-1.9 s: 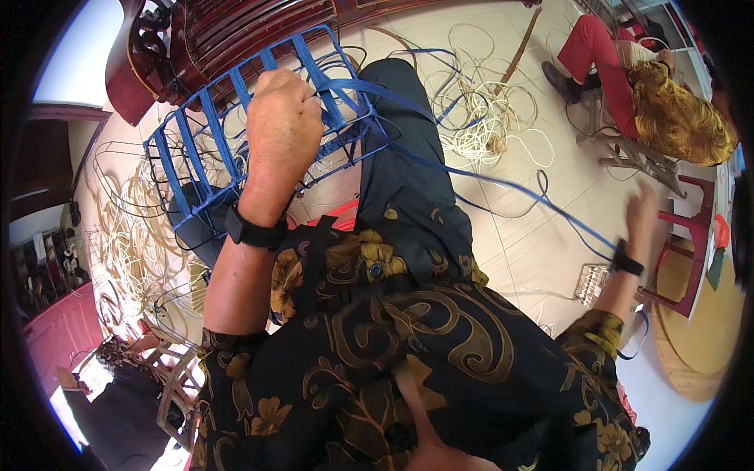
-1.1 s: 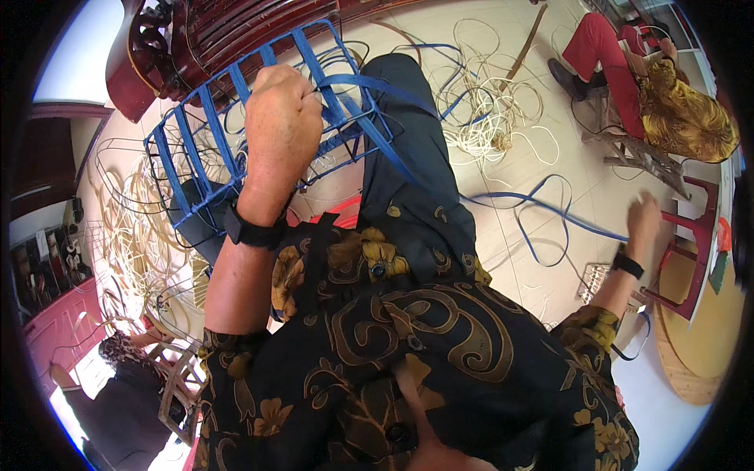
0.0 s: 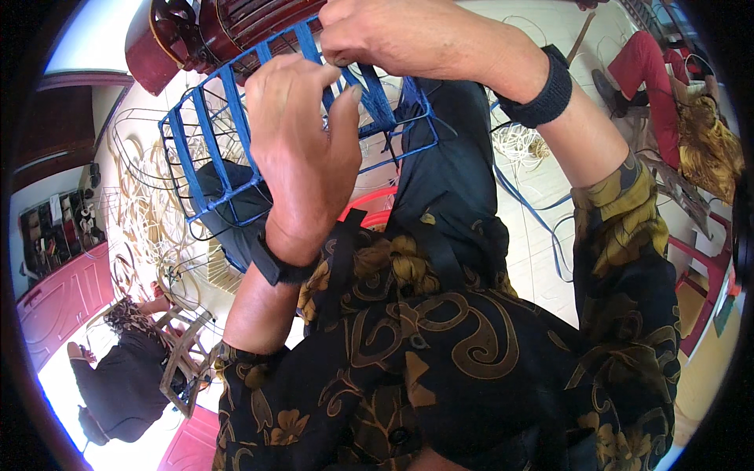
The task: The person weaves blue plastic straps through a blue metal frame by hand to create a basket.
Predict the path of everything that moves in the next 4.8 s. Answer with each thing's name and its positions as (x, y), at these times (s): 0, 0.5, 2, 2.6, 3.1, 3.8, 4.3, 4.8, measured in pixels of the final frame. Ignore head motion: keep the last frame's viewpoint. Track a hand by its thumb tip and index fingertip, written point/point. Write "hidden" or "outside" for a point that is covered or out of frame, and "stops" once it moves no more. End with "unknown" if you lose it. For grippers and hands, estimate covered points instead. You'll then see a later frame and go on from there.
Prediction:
blue metal basket frame: (250, 124) (269, 124) (290, 105) (287, 104) (291, 101) (285, 115) (279, 122) (276, 122)
long blue plastic strap: (368, 85) (367, 85) (378, 46) (384, 55) (411, 84) (419, 166) (534, 220) (540, 195)
left hand: (345, 93)/(340, 80) (374, 137)/(369, 113) (377, 135)/(375, 125) (373, 133)/(375, 123) (360, 141)/(369, 117) (370, 139)/(376, 126) (391, 152)/(407, 128) (399, 147)/(409, 127)
right hand: (348, 55)/(358, 56) (324, 51)/(337, 50) (419, 178)/(406, 139) (378, 124)/(365, 130) (396, 144)/(403, 150) (433, 209)/(442, 200) (661, 364)/(655, 347) (703, 381)/(699, 372)

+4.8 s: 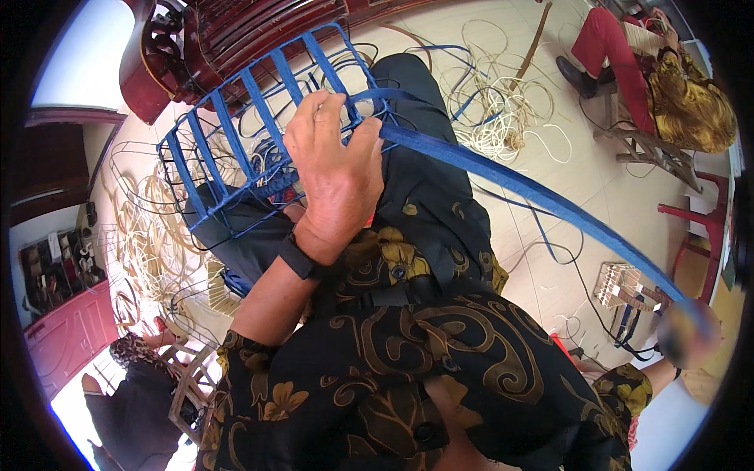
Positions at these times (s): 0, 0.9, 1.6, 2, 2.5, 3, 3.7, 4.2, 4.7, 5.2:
long blue plastic strap: (524, 186) (389, 177) (444, 184) (387, 170) (468, 179) (386, 161) (455, 174) (394, 151) (389, 127) (385, 99)
left hand: (369, 141)/(376, 122) (364, 154)/(371, 141) (362, 158)/(373, 142) (363, 150)/(370, 136) (361, 157)/(369, 142) (365, 146)/(373, 137) (370, 153)/(380, 140) (363, 151)/(367, 133) (359, 145)/(352, 130) (352, 138)/(352, 118)
right hand: (721, 332)/(715, 325) (388, 172)/(384, 150) (647, 236)/(651, 233) (388, 167)/(380, 157) (667, 268)/(671, 270) (402, 167)/(395, 145) (618, 172)/(615, 161) (397, 162)/(413, 184) (404, 121)/(410, 150) (390, 70)/(387, 88)

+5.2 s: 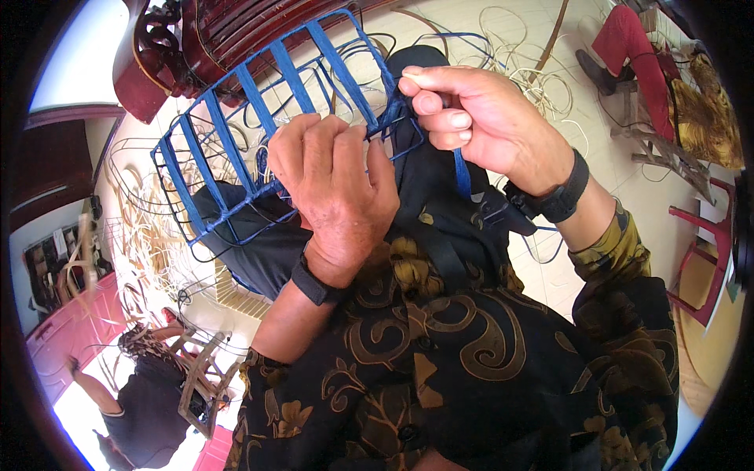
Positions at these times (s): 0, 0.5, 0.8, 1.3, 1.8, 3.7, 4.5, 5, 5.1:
blue metal basket frame: (266, 127) (287, 115) (292, 113) (293, 117) (287, 120) (284, 132) (281, 130) (284, 138) (282, 137)
long blue plastic strap: (406, 104) (449, 82) (391, 63) (429, 71) (422, 75) (523, 191) (439, 209) (498, 173) (504, 186)
left hand: (367, 146)/(367, 126) (373, 143)/(383, 122) (375, 140)/(384, 121) (376, 136)/(382, 119) (374, 125)/(381, 117) (394, 138)/(398, 124) (412, 195)/(431, 180) (419, 201)/(436, 188) (418, 199)/(433, 186)
right hand: (412, 70)/(408, 91) (409, 33)/(413, 55) outside (400, 183)/(383, 125) (397, 164)/(382, 103) (711, 344)/(708, 338) (424, 155)/(430, 144) (657, 304)/(662, 296) (664, 286)/(671, 277)

